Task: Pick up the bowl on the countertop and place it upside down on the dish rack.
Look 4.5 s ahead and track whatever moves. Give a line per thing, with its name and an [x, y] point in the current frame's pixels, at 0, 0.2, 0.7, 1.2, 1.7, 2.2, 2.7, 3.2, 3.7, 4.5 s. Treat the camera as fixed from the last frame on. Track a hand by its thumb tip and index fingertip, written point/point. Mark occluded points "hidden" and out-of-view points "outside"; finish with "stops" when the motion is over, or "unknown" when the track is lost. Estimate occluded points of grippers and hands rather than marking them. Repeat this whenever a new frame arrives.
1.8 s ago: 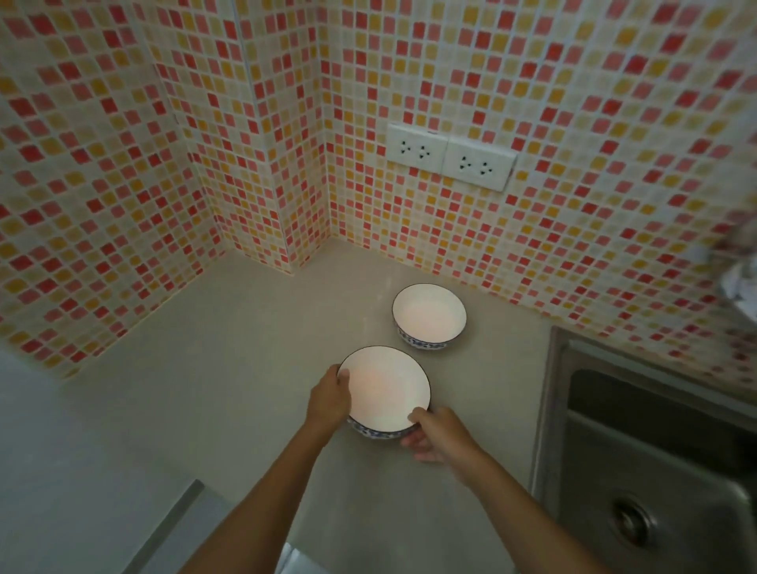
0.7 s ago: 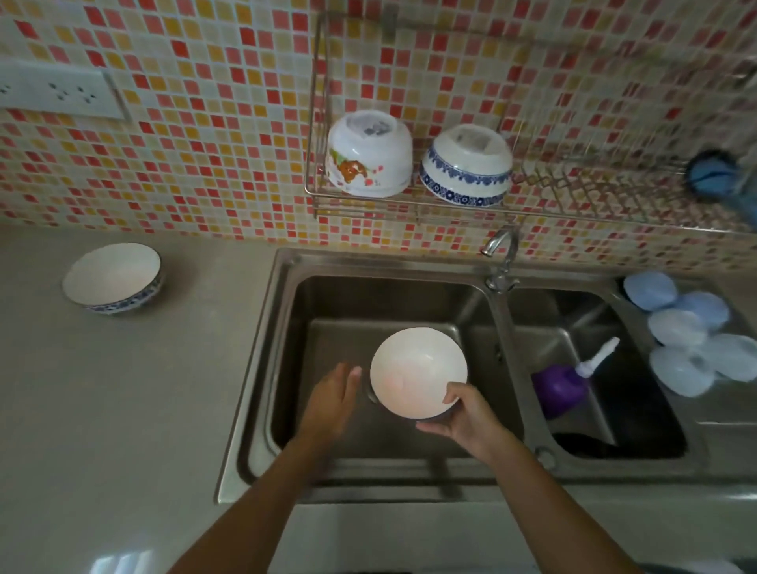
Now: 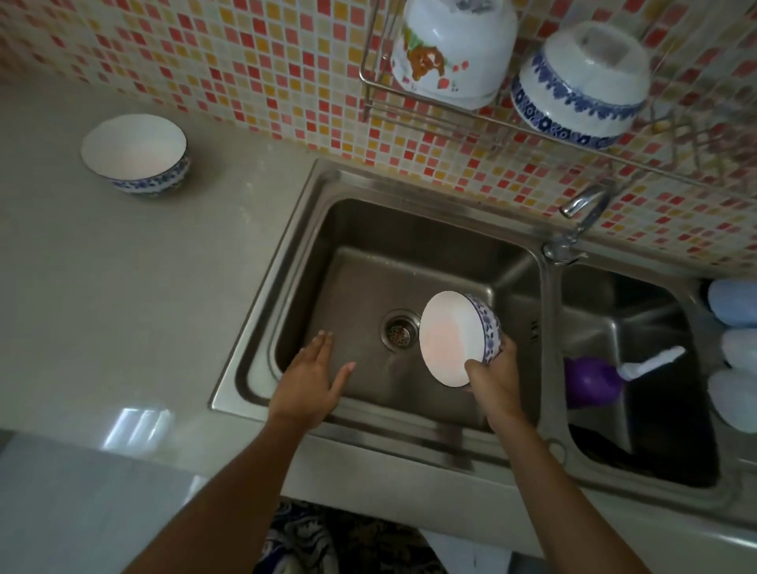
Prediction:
white bowl with blue floral band: [459, 338] [457, 334] [454, 329] [450, 344] [499, 250] [577, 148] [589, 11] [513, 0] [456, 40] [452, 42]
left hand: [354, 362]/[330, 331] [354, 364]/[330, 332] [353, 365]/[332, 332] [355, 375]/[341, 337] [404, 208]/[401, 157] [431, 111]/[434, 53] [430, 108]/[436, 46] [429, 108]/[435, 37] [429, 114]/[435, 44] [461, 55]/outside
right hand: [469, 368]/[493, 333] [466, 366]/[492, 325] [456, 373]/[489, 324] [452, 376]/[470, 355] [521, 293]/[523, 260] [660, 164]/[623, 144] outside [490, 40]/outside [452, 84]/outside [448, 80]/outside

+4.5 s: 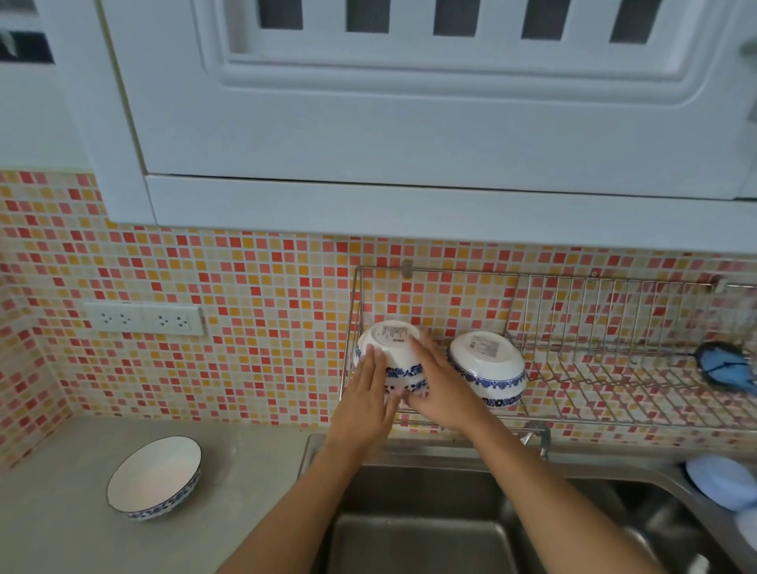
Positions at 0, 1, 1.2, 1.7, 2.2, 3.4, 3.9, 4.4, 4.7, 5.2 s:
white bowl with blue floral band: [155, 477] [155, 477] [155, 477] [155, 477] [166, 477] outside outside outside outside outside
left hand: [400, 386]/[379, 347] [402, 368]/[387, 333] [404, 390]/[388, 348] [172, 435]/[159, 413] [112, 485]/[97, 483] [337, 544]/[349, 542] outside outside outside outside
right hand: [397, 392]/[411, 331] [442, 374]/[469, 340] [440, 368]/[468, 337] [254, 463]/[258, 450] [164, 486]/[199, 488] outside outside outside outside outside/[491, 570]

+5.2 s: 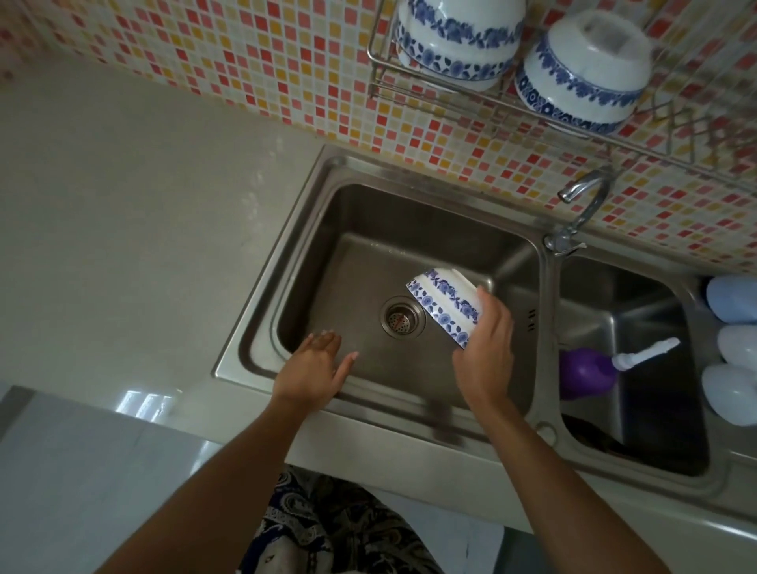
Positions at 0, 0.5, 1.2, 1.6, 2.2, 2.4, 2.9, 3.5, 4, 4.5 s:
white bowl with blue floral band: [448, 305] [462, 324] [620, 115] [718, 29] outside outside [607, 35] [593, 43] [603, 42] [611, 36]
left hand: [357, 353]/[338, 333] [349, 349]/[341, 328] [508, 91]/[518, 30] [505, 90]/[494, 41] [511, 89]/[500, 28] [512, 89]/[501, 28] [511, 88]/[500, 30] [510, 91]/[503, 26] [496, 47]/outside [497, 34]/outside
right hand: [467, 347]/[483, 289] [463, 359]/[475, 336] [644, 165]/[629, 136] [756, 49]/[746, 56] [691, 26]/outside [639, 64]/outside [594, 102]/outside [585, 107]/[634, 5] [575, 69]/[646, 18] [579, 70]/[658, 6]

